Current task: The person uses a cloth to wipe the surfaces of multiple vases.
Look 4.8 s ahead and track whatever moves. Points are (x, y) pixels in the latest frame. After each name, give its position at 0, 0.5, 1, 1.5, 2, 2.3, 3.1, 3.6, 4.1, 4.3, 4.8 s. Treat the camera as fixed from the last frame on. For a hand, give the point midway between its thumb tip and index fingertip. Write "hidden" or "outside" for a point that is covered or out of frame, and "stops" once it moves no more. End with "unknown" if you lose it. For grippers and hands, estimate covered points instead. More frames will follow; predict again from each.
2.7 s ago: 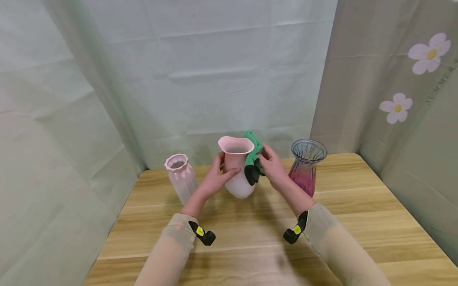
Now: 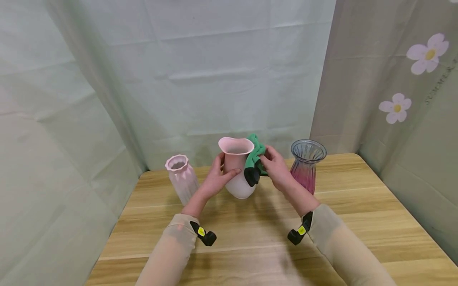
green and black cloth: (253, 159) (252, 170) (256, 185) (256, 180) (254, 161) (256, 158) (267, 162) (268, 168) (270, 170) stops
left hand: (226, 160) (226, 160) (225, 160) (225, 160) (225, 160) (226, 160) (225, 160) (224, 158) (208, 158) (197, 161) (146, 157)
right hand: (250, 152) (249, 162) (254, 181) (254, 173) (251, 154) (253, 152) (267, 158) (269, 164) (271, 165) stops

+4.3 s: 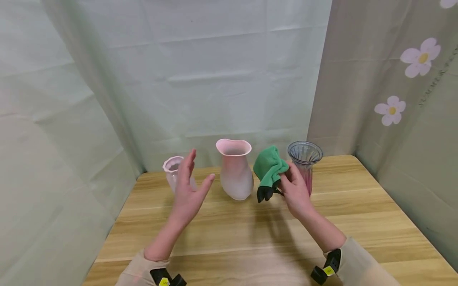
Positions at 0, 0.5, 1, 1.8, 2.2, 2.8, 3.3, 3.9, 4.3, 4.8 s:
green and black cloth: (269, 171) (270, 172) (269, 174) (256, 184) (229, 194) (202, 183) (191, 176) (187, 177) (188, 177) (195, 191)
small ribbed pink-white vase: (173, 176) (173, 176) (183, 183) (182, 182) (182, 182) (180, 182) (177, 182) (177, 180) (176, 180) (180, 180)
left hand: (195, 163) (144, 159) (161, 169) (165, 170) stops
right hand: (270, 166) (271, 167) (270, 170) (257, 181) (230, 188) (200, 174) (188, 166) (180, 164) (182, 165) (191, 180)

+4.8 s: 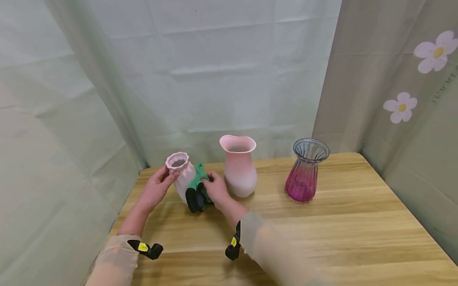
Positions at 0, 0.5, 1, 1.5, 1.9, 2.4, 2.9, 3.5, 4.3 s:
green and black cloth: (198, 188) (198, 190) (192, 179) (189, 173) (190, 174) (198, 191) (198, 191) (201, 188) (202, 187)
right hand: (193, 177) (195, 181) (190, 167) (184, 161) (185, 164) (195, 181) (196, 182) (200, 179) (201, 178)

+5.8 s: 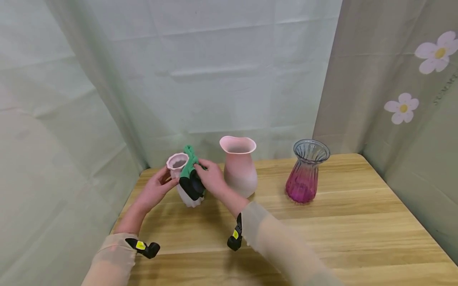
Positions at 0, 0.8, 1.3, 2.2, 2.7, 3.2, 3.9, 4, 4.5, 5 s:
green and black cloth: (190, 173) (199, 190) (198, 189) (190, 174) (195, 182) (199, 190) (201, 185) stops
right hand: (185, 161) (194, 186) (194, 179) (185, 164) (192, 174) (196, 182) (200, 178) stops

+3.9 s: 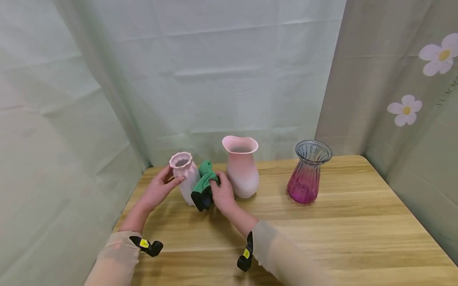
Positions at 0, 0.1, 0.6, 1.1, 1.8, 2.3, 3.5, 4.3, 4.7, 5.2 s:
green and black cloth: (203, 184) (204, 184) (204, 185) (204, 184) (201, 176) (192, 173) (201, 189) (193, 172) (192, 173) (198, 186)
right hand: (202, 177) (202, 177) (203, 176) (202, 176) (198, 168) (188, 160) (197, 179) (190, 162) (187, 161) (196, 175)

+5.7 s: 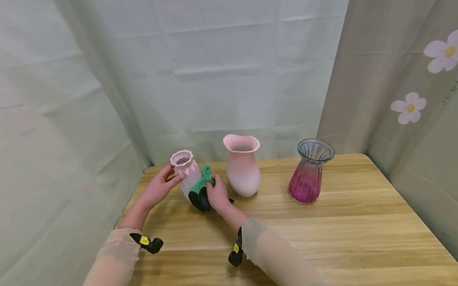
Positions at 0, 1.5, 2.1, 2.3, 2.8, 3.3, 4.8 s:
green and black cloth: (201, 189) (204, 171) (205, 173) (204, 172) (204, 173) (203, 173) (194, 173)
right hand: (199, 180) (202, 160) (202, 163) (202, 163) (202, 163) (201, 163) (190, 160)

